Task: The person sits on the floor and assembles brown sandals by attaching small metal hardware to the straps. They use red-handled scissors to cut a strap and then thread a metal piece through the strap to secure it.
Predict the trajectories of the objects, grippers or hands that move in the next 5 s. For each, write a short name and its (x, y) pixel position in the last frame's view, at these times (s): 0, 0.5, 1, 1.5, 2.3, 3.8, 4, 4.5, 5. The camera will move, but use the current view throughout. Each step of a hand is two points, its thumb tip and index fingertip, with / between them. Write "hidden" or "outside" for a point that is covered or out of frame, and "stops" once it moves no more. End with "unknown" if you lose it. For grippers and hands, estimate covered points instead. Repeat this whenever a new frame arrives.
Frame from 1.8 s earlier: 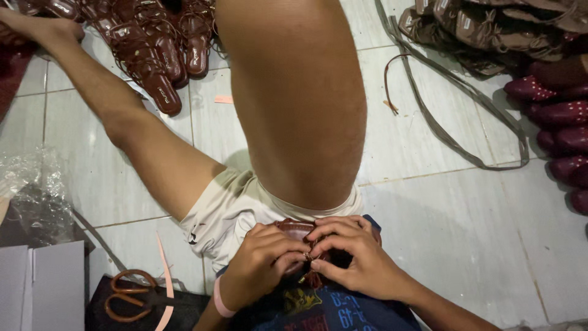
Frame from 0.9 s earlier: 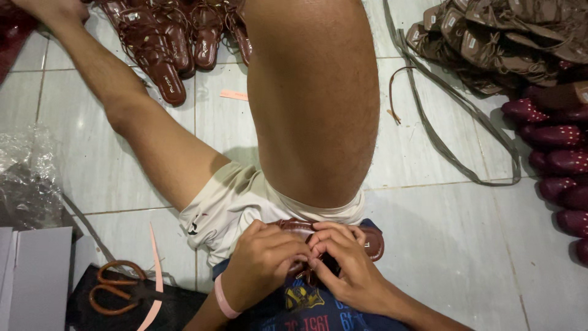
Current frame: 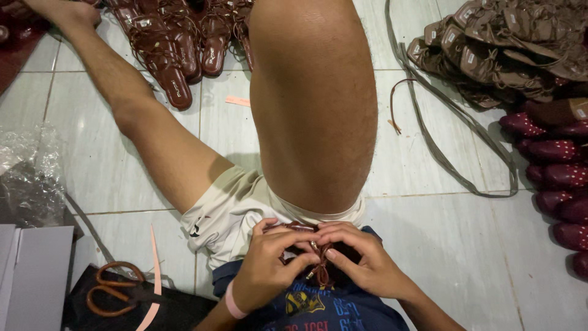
brown strappy sandal: (311, 246) (315, 245) (303, 245) (289, 241) (269, 236) (297, 246) (297, 241) (303, 234) (310, 230)
left hand: (312, 257)/(317, 239) (313, 251)/(314, 233) (300, 241)/(300, 225) (289, 243)/(284, 224) (270, 234)/(271, 215) (172, 199)/(180, 191) (189, 192)/(203, 185) (220, 201)/(230, 195) (219, 188)/(234, 187)
right hand: (328, 254)/(320, 244) (362, 206)/(358, 200) (341, 199)/(333, 193) (327, 214)/(318, 197) (300, 174)/(293, 155) (308, 247)/(304, 233) (307, 237)/(306, 225) (320, 231)/(318, 219) (324, 224)/(322, 213)

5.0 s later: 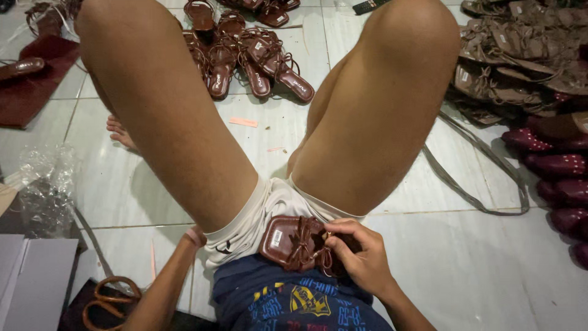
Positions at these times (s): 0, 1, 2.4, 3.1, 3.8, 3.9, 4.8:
brown strappy sandal: (317, 246) (319, 253) (320, 265) (322, 262) (318, 262) (317, 265) (311, 47)
left hand: (227, 209)/(241, 209) (209, 260)/(212, 257) (327, 269)/(324, 266) (324, 267)/(325, 261) (320, 271)/(322, 272) (313, 273)/(316, 257) (198, 234)/(194, 211)
right hand: (331, 240)/(328, 229) (334, 250)/(330, 238) (328, 279)/(329, 271) (325, 276)/(330, 268) (321, 279)/(322, 271) (322, 275)/(328, 269) (346, 142)/(341, 136)

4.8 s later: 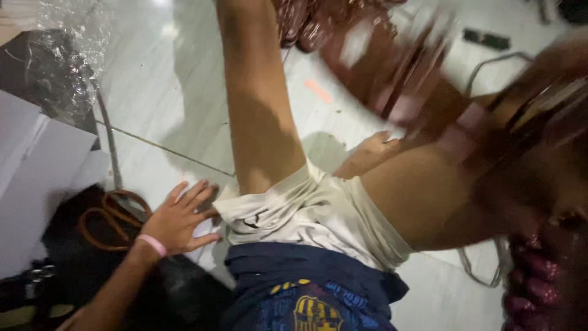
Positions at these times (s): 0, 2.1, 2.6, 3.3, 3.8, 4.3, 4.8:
brown strappy sandal: (432, 97) (285, 180) (285, 180) (285, 180) (286, 171) stops
left hand: (215, 238)/(214, 209) (176, 3)/(164, 5) (164, 1)/(155, 0) (261, 174)/(259, 171) (270, 166)/(269, 165) (270, 163)/(270, 163) (269, 161)/(268, 157)
right hand: (438, 219)/(432, 209) (346, 144)/(347, 142) (347, 142)/(344, 139) (343, 147)/(344, 150) (276, 148)/(276, 146) (277, 155)/(276, 157) (277, 157)/(278, 161)

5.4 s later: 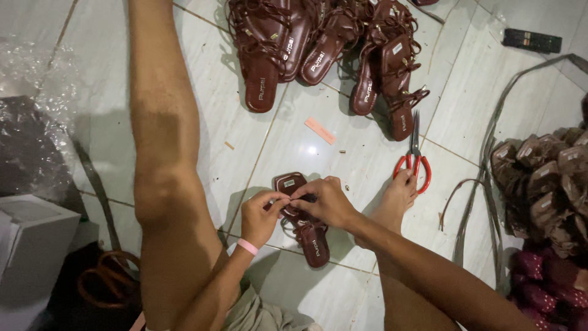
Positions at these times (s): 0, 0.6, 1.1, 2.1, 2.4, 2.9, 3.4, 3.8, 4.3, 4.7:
brown strappy sandal: (303, 220) (312, 226) (317, 230) (321, 237) (320, 238) (318, 233) (314, 224) (321, 229) stops
small metal strap tip: (343, 152) (343, 152) (343, 152) hidden hidden hidden (299, 218) (302, 237) (307, 241) (309, 232)
left hand: (285, 201)/(286, 198) (297, 207)/(297, 204) (301, 211)/(299, 207) (337, 167)/(340, 161) (325, 167)/(327, 166) (285, 216)/(289, 210) (290, 217)/(293, 215) (293, 234)/(296, 231) (296, 238)/(300, 235) (301, 229)/(303, 229)
right hand: (293, 206)/(295, 200) (308, 210)/(309, 206) (311, 215)/(312, 211) (313, 221)/(315, 216) (314, 222)/(315, 216) (313, 218)/(314, 214) (316, 227)/(320, 220) (324, 245)/(324, 234) (328, 247)/(327, 236) (324, 241)/(323, 232)

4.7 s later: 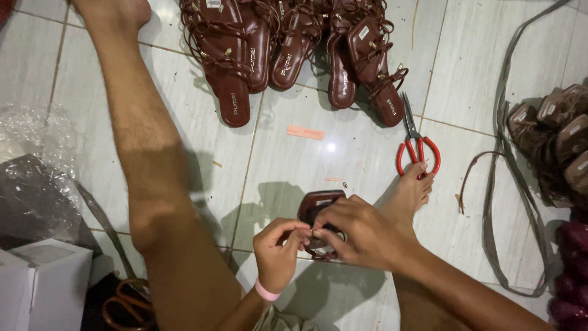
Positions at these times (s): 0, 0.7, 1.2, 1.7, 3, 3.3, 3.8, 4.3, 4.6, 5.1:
small metal strap tip: (311, 230) (310, 223) hidden hidden hidden hidden (311, 213) (312, 213) hidden hidden
left hand: (303, 227)/(306, 227) (304, 221)/(307, 222) (308, 219)/(310, 219) (305, 213)/(309, 214) (307, 212)/(310, 214) (306, 213)/(309, 213) (308, 214)/(310, 213) (307, 212)/(310, 212) (307, 211)/(310, 214) (311, 214)/(311, 213)
right hand: (322, 238)/(320, 229) (320, 228)/(320, 219) (319, 227)/(323, 217) (316, 218)/(318, 212) (317, 217)/(319, 211) (317, 218)/(317, 213) (317, 216)/(317, 213) (317, 215)/(318, 211) (320, 220)/(320, 213) (321, 219)/(322, 214)

